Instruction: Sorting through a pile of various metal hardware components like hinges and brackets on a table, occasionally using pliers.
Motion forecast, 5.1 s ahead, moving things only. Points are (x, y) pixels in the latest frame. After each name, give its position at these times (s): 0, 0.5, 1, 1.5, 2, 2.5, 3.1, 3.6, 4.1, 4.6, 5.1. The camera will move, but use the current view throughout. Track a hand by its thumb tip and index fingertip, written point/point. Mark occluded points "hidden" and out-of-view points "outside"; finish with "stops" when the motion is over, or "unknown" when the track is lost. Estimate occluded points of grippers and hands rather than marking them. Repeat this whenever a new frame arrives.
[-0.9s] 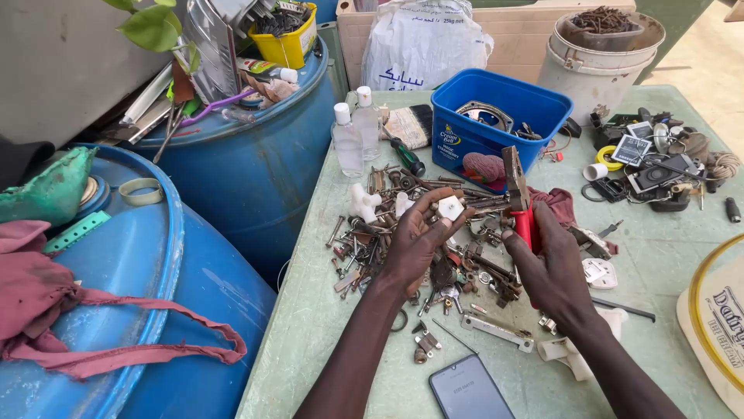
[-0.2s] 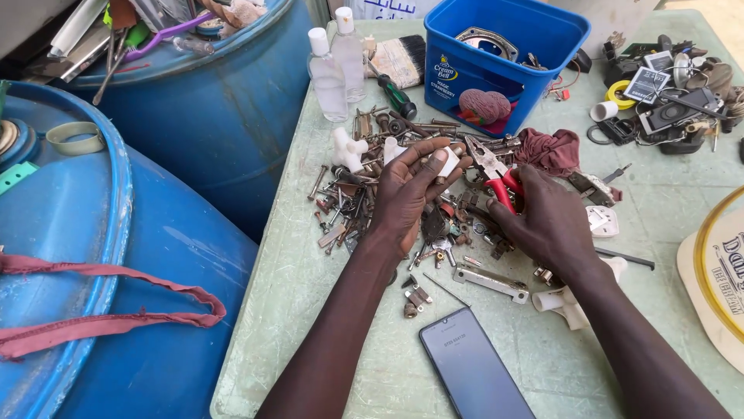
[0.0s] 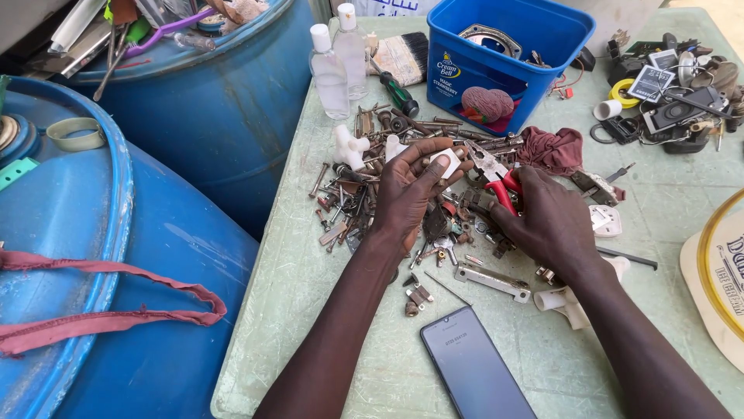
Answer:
small white plastic block with metal fittings: (446, 163) (454, 162) (450, 168) (455, 170) (449, 164) (452, 167) (469, 188) (479, 195) (491, 194) stops
red-handled pliers: (498, 185) (491, 195) (500, 235) stops
left hand: (450, 158)/(452, 141) (455, 156)/(459, 140) (452, 162)/(456, 154) (455, 165)/(461, 152) (453, 166)/(453, 144) (452, 167)/(455, 145) (458, 195)/(481, 151) (464, 192)/(488, 154) (478, 193)/(477, 195) (479, 185)/(471, 198) (479, 184)/(472, 204)
right hand: (494, 208)/(513, 186) (488, 210)/(508, 187) outside (512, 415)/(468, 402) (563, 403)/(509, 368) outside (506, 175)/(500, 150) (495, 212)/(493, 209) (507, 195)/(509, 203) (512, 194)/(515, 193) (513, 194)/(513, 193)

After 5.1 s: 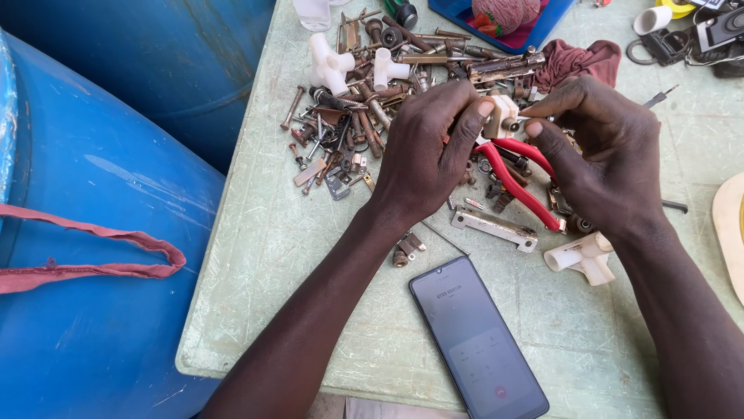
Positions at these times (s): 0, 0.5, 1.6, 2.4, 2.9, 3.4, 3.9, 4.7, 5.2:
small white plastic block with metal fittings: (501, 115) (498, 121) (490, 128) (503, 116) (494, 124) (492, 124) (496, 119) (481, 130) (434, 111)
left hand: (485, 102)/(473, 131) (481, 101)/(473, 120) (478, 102)/(470, 126) (485, 112)/(480, 134) (475, 102)/(464, 133) (474, 102)/(464, 134) (517, 133)/(500, 77) (513, 132)/(479, 142) (460, 101)/(432, 126)
right hand: (524, 120)/(525, 118) (522, 123)/(524, 122) (514, 131)/(515, 128) (521, 116)/(529, 121) (518, 123)/(519, 127) (513, 124)/(520, 128) (508, 124)/(519, 125) (497, 145)/(513, 169) (483, 403)/(524, 323)

